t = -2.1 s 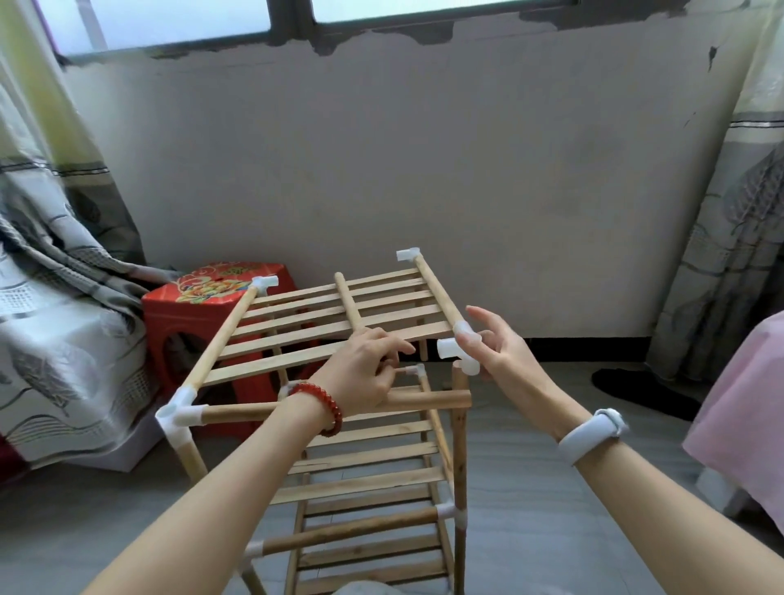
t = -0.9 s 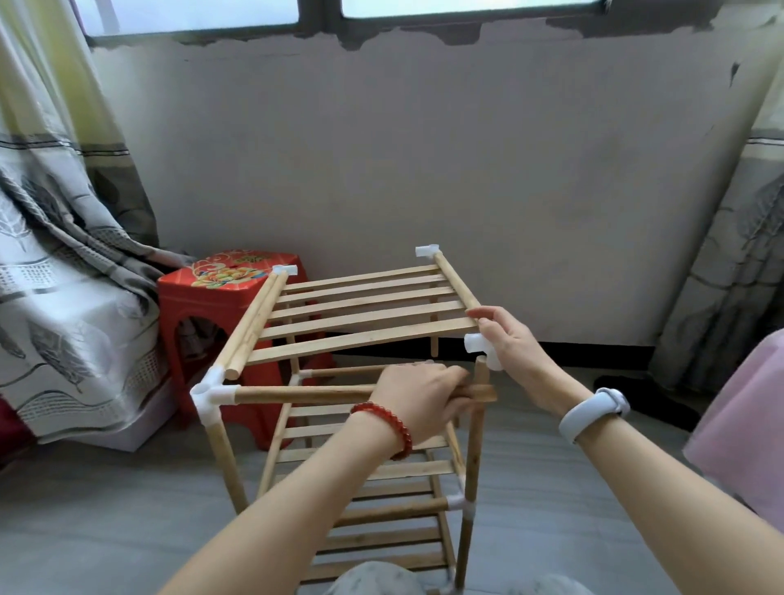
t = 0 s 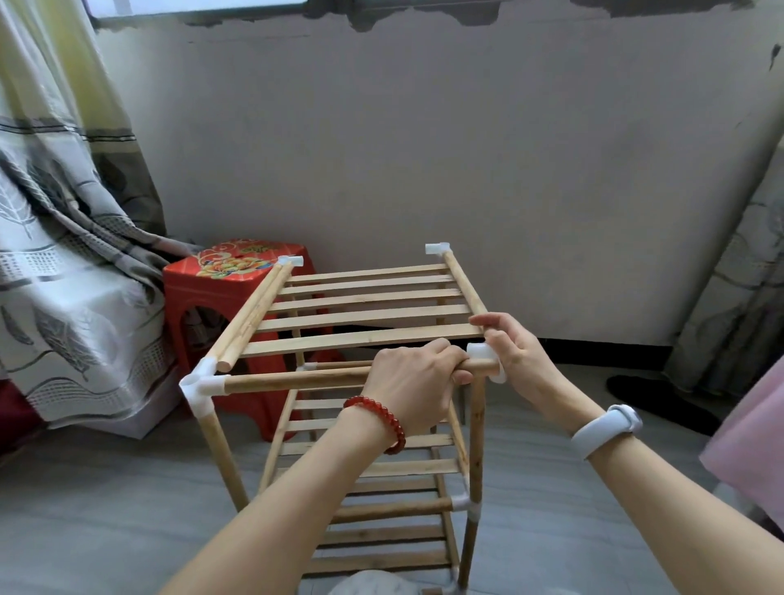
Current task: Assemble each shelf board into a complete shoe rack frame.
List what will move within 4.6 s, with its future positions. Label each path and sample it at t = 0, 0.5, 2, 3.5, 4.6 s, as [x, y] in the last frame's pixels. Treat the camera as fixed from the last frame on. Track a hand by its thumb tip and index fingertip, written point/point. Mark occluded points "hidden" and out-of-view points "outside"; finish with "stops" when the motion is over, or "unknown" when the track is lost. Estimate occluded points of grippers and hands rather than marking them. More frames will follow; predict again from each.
wooden slatted shoe rack: [355, 405] [364, 401] [375, 396] [379, 397] [369, 409]
white plastic corner connector: [488, 357] [490, 346] [501, 348] [534, 364] [523, 370]
left hand: [472, 361]/[469, 349] [477, 371]/[486, 348] [437, 331]/[484, 287] [470, 345]/[483, 296] [488, 380]/[482, 369]
right hand: [482, 329]/[467, 320] [488, 312]/[476, 300] [495, 335]/[506, 294] [535, 333]/[518, 327] [542, 330]/[514, 343]

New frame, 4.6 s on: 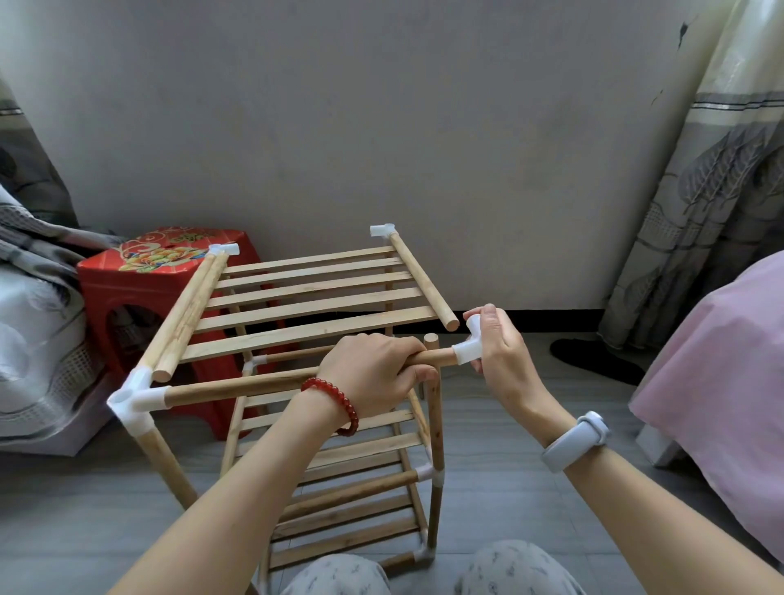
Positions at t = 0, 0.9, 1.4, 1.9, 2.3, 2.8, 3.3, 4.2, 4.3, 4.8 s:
wooden slatted shoe rack: [318, 399] [324, 398] [326, 399] [323, 402] [311, 411] [299, 416] [301, 419] [299, 398] stops
white plastic corner connector: [470, 343] [455, 351] [445, 348] [404, 357] [354, 372] [308, 368] [310, 375] [329, 378] [331, 376] [335, 362]
left hand: [436, 357]/[431, 347] [426, 356]/[427, 338] [469, 362]/[409, 369] [418, 359]/[374, 370] [368, 362]/[325, 396] [314, 350]/[291, 382] [321, 358]/[295, 388] [343, 373]/[324, 385] [344, 368]/[323, 386] [350, 359]/[320, 376]
right hand: [486, 303]/[460, 319] [492, 312]/[467, 309] [458, 340]/[428, 360] [416, 355]/[384, 384] [392, 362]/[367, 411] [335, 408]/[318, 429] [320, 416]/[302, 436] [346, 316]/[338, 333] [340, 323]/[336, 339] [334, 325]/[331, 341]

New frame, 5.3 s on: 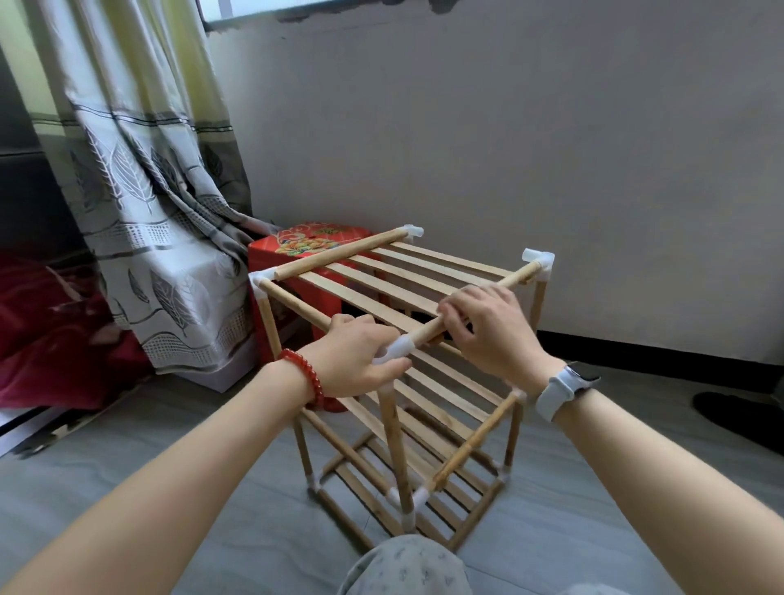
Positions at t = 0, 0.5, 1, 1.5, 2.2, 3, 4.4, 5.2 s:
wooden slatted shoe rack: [404, 374] [403, 379] [412, 376] [409, 376] [398, 377] [380, 381] [393, 337] [413, 363]
round wooden rod: [341, 253] [341, 253] [341, 253] [341, 253] [341, 253] [341, 253] [435, 231] [396, 269]
white plastic corner connector: [396, 352] [322, 347] hidden hidden hidden [345, 236] stops
left hand: [411, 355]/[391, 364] [341, 290]/[340, 328] [366, 280]/[360, 291] [341, 293]/[347, 307] [335, 308]/[335, 297] [338, 303]/[348, 282] [440, 310]/[445, 279] [345, 310]/[329, 281]
right hand: [441, 304]/[435, 305] [371, 320]/[376, 315] [405, 298]/[413, 315] [429, 314]/[418, 308] [521, 308]/[521, 296] [484, 329]/[481, 312] [482, 252]/[484, 249] [446, 331]/[447, 328]

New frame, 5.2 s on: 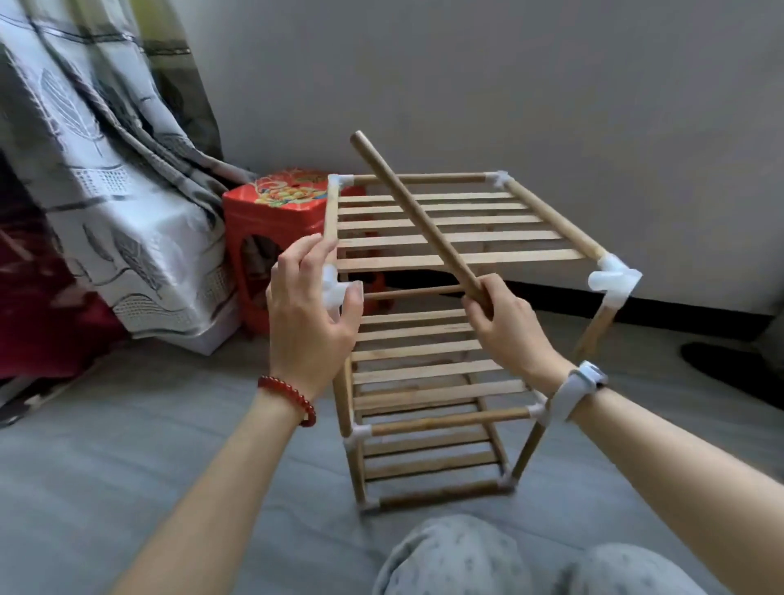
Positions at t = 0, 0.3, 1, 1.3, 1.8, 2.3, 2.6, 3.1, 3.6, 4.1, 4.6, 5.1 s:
wooden slatted shoe rack: [435, 337] [431, 337] [434, 336] [430, 344] [436, 354] [427, 359] [411, 362] [418, 363] [423, 355] [451, 352] [450, 350] [470, 329]
round wooden rod: [429, 227] [419, 340] [432, 384] [453, 387] [498, 341] [481, 309] [433, 311] [436, 310] [434, 311] [459, 312] [560, 308] [560, 308]
left hand: [354, 277]/[332, 240] [348, 412]/[345, 391] [351, 415]/[356, 412] [359, 392]/[336, 355] [330, 278]/[318, 259] [296, 286]/[296, 261] [261, 287]/[280, 266] [263, 281]/[276, 268] [588, 333]/[565, 294] [609, 350]/[578, 334] [567, 307]/[587, 259] [602, 287]/[620, 270]
right hand: [464, 297]/[466, 294] [452, 380]/[449, 381] [462, 401]/[457, 406] [462, 388]/[460, 386] [491, 347]/[480, 323] [462, 317]/[463, 299] [411, 311]/[410, 298] [391, 308]/[394, 299] [578, 283]/[568, 317] [567, 274]/[547, 303] [572, 318]/[541, 318] [616, 298]/[615, 324]

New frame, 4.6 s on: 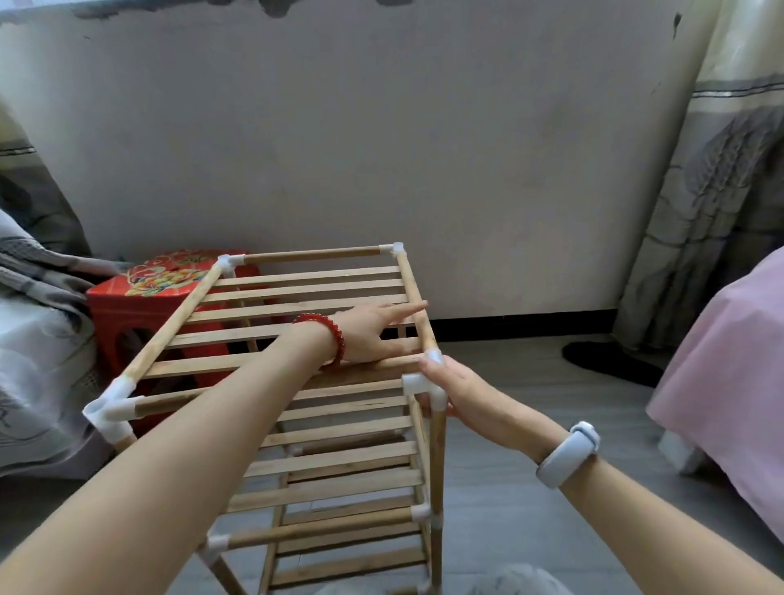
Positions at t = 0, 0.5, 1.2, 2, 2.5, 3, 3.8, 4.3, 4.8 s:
wooden slatted shoe rack: [318, 411] [339, 384] [340, 387] [333, 385] [341, 380] [340, 380] [326, 404] stops
round wooden rod: [282, 385] [282, 385] [282, 385] [282, 385] [282, 385] [282, 385] [332, 387] [335, 394] [280, 379]
left hand: [416, 346]/[427, 300] [447, 320]/[461, 302] [465, 310]/[454, 308] [474, 290]/[451, 319] [455, 284]/[437, 308] [465, 284]/[458, 305] [443, 353]/[442, 355] [447, 362]/[446, 365] [401, 372]/[396, 373]
right hand: [413, 357]/[396, 361] [450, 331]/[455, 353] [447, 334]/[451, 353] [460, 321]/[463, 362] [446, 350]/[449, 367] [472, 328]/[473, 354] [482, 318]/[469, 339] [478, 316]/[466, 337] [436, 343]/[418, 361]

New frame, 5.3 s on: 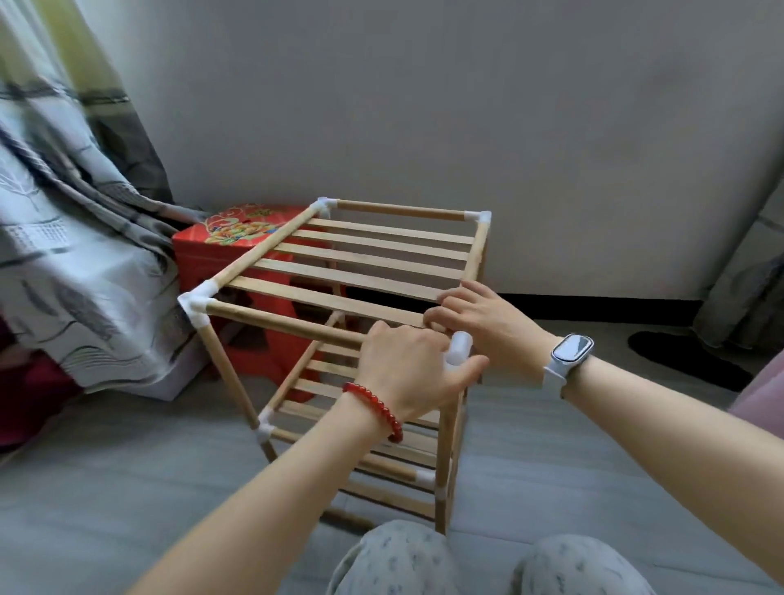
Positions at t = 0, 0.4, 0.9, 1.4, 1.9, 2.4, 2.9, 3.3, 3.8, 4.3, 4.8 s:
wooden slatted shoe rack: [361, 362] [336, 368] [321, 378] [339, 375] [351, 370] [348, 359] [337, 369] [330, 363] [312, 373] stops
round wooden rod: [321, 331] [235, 336] [188, 343] [188, 333] [199, 308] [208, 305] [187, 310] [200, 308] [237, 331] [254, 332] [253, 336]
left hand: [495, 347]/[437, 370] [375, 370]/[367, 353] [329, 376]/[316, 369] [272, 377]/[272, 351] [230, 324]/[231, 305] [227, 329]/[234, 291] [190, 322]/[226, 312] [216, 292]/[224, 300] [266, 309]/[271, 319] [287, 297]/[285, 329] [304, 307]/[294, 332]
right hand: [460, 347]/[430, 325] [371, 354]/[348, 329] [329, 359]/[314, 349] [284, 359]/[280, 350] [279, 351]/[278, 347] [285, 345]/[291, 350] [227, 400]/[264, 361] [187, 391]/[242, 373] [351, 327]/[329, 333] [387, 303]/[363, 308] [384, 298]/[357, 304]

